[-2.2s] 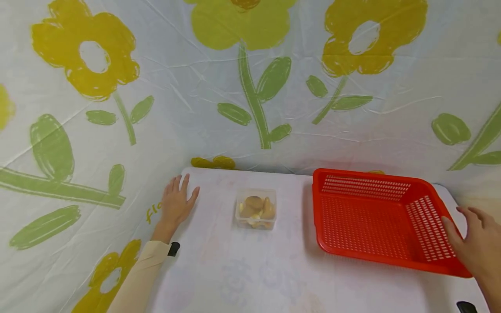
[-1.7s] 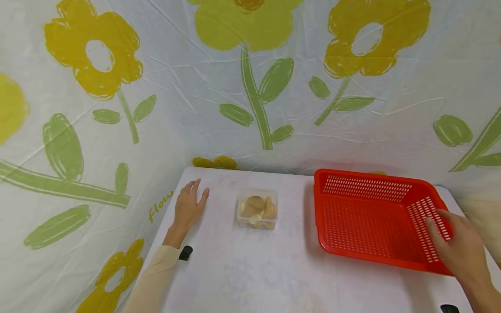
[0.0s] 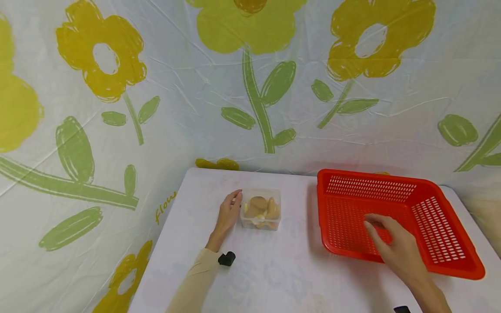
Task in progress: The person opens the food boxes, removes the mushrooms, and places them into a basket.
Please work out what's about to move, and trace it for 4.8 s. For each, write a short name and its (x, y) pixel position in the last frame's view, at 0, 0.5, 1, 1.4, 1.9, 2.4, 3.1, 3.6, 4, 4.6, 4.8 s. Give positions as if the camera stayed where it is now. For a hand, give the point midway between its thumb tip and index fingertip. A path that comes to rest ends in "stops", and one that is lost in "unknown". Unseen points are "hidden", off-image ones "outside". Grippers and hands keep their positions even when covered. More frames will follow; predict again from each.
clear plastic food box with hinged lid: (261, 210) (262, 210) (265, 212) (268, 213) stops
brown thick-stemmed mushroom: (258, 206) (258, 206) (261, 208) (264, 210) (267, 211) stops
left hand: (250, 192) (252, 193) (256, 197) (259, 198) (262, 199) (263, 200) (263, 200) (263, 213) (265, 215) stops
right hand: (374, 224) (349, 226) (323, 233) (298, 239) (287, 242) (284, 236) (279, 226) stops

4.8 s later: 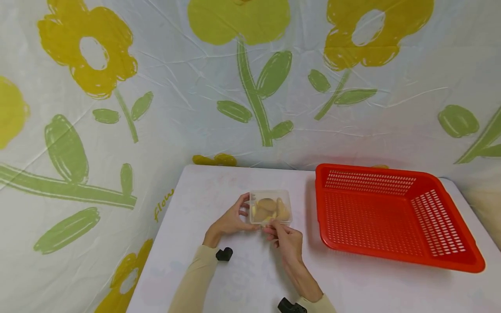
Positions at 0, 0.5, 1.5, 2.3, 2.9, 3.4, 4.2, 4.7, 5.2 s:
left hand: (264, 211) (264, 211) (265, 210) (264, 211) (264, 210) (258, 200) stops
right hand: (278, 223) (277, 222) (277, 220) (293, 215) (294, 206) (294, 200) (292, 192) (293, 178) (295, 168)

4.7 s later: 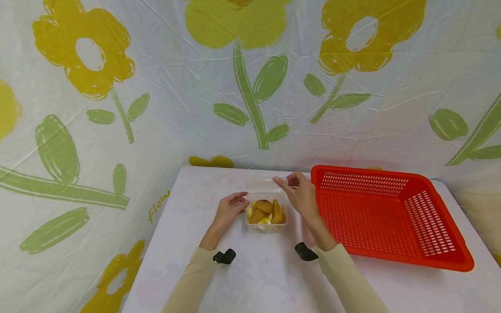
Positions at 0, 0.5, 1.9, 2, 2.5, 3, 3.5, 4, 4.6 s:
brown thick-stemmed mushroom: (261, 210) (261, 210) (261, 210) (261, 210) (261, 210) (260, 213) (262, 218) stops
right hand: (289, 181) (291, 170) (290, 181) (288, 184) (278, 200) (272, 207) (270, 213) stops

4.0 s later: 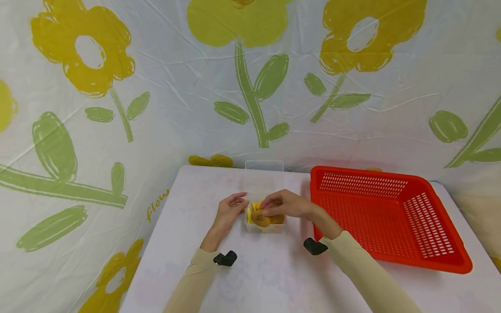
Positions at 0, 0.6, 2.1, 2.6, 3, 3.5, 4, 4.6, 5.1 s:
brown thick-stemmed mushroom: (261, 217) (261, 218) (332, 188) (336, 207) (331, 214) (328, 222) stops
right hand: (270, 212) (271, 212) (348, 186) (347, 205) (340, 211) (335, 219) (332, 209) (319, 195) (300, 192)

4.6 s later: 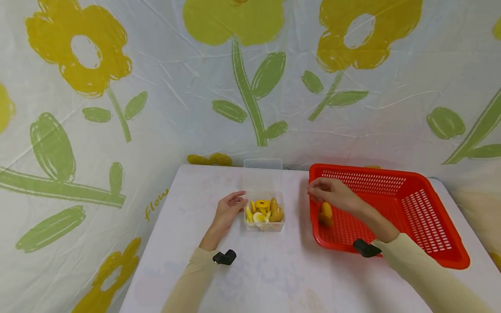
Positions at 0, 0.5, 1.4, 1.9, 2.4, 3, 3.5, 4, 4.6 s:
yellow mushroom with pale cap: (263, 204) (263, 204) (263, 204) (260, 206) (263, 206) (269, 200) (289, 194) (316, 192) (341, 202)
right hand: (317, 192) (297, 190) (270, 203) (265, 208) (267, 204) (280, 195) (301, 190) (330, 188) (352, 197)

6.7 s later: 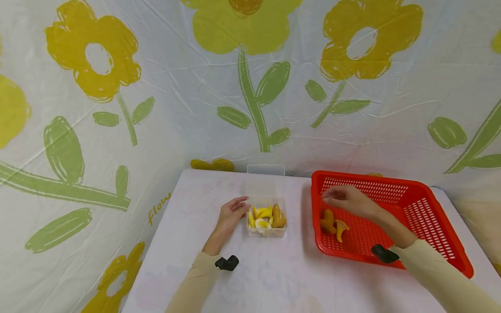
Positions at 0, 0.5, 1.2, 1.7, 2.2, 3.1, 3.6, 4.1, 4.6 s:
yellow mushroom with pale cap: (262, 223) (262, 223) (262, 223) (262, 223) (262, 223) (259, 221) (258, 221) (269, 216) (282, 206)
right hand: (331, 201) (314, 200) (291, 202) (277, 207) (269, 217) (268, 221) (269, 220) (279, 214) (294, 207)

